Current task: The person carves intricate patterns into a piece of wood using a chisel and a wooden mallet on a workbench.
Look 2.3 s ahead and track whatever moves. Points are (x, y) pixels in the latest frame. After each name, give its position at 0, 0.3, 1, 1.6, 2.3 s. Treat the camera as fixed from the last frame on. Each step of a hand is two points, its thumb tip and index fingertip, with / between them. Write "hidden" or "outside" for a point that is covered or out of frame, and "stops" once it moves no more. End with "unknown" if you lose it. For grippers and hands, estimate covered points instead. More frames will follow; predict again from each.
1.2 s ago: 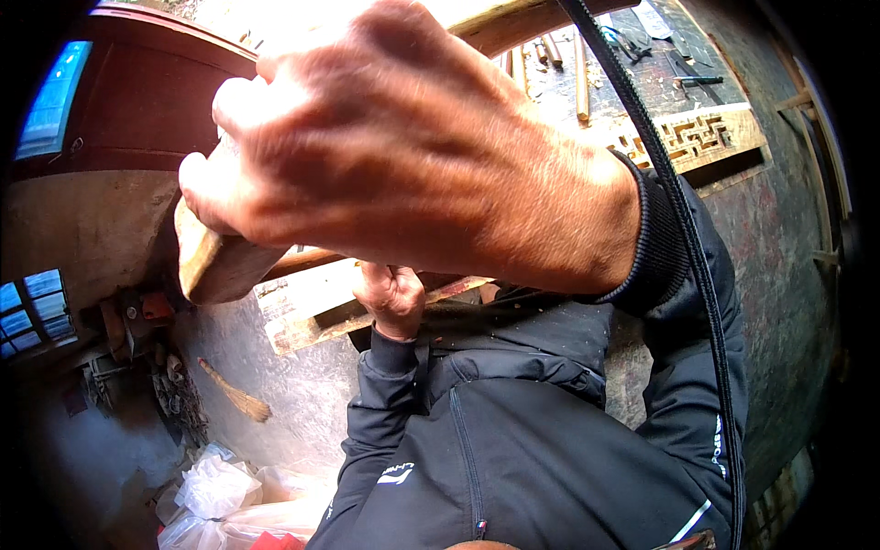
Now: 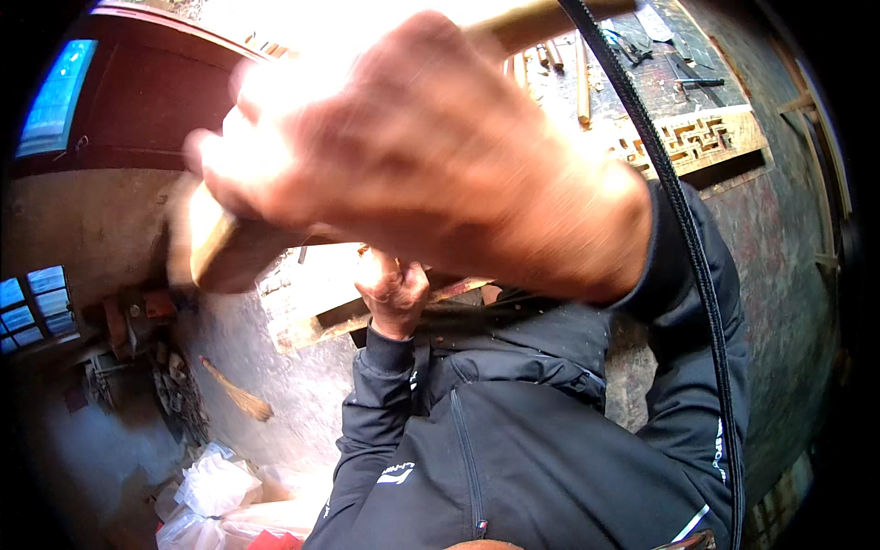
wooden mallet: (231, 247) (214, 129) (277, 165) (272, 180) (177, 236)
chisel with long wooden handle: (351, 250) (361, 247) (314, 277) (309, 276) (278, 282)
left hand: (414, 251)/(406, 234) (412, 247)/(408, 248) (391, 248)/(375, 240) (387, 254)/(373, 235) (390, 255)/(369, 235)
right hand: (358, 232)/(269, 184) (377, 222)/(273, 146) (316, 210)/(254, 145) (293, 200)/(264, 151) (248, 199)/(252, 165)

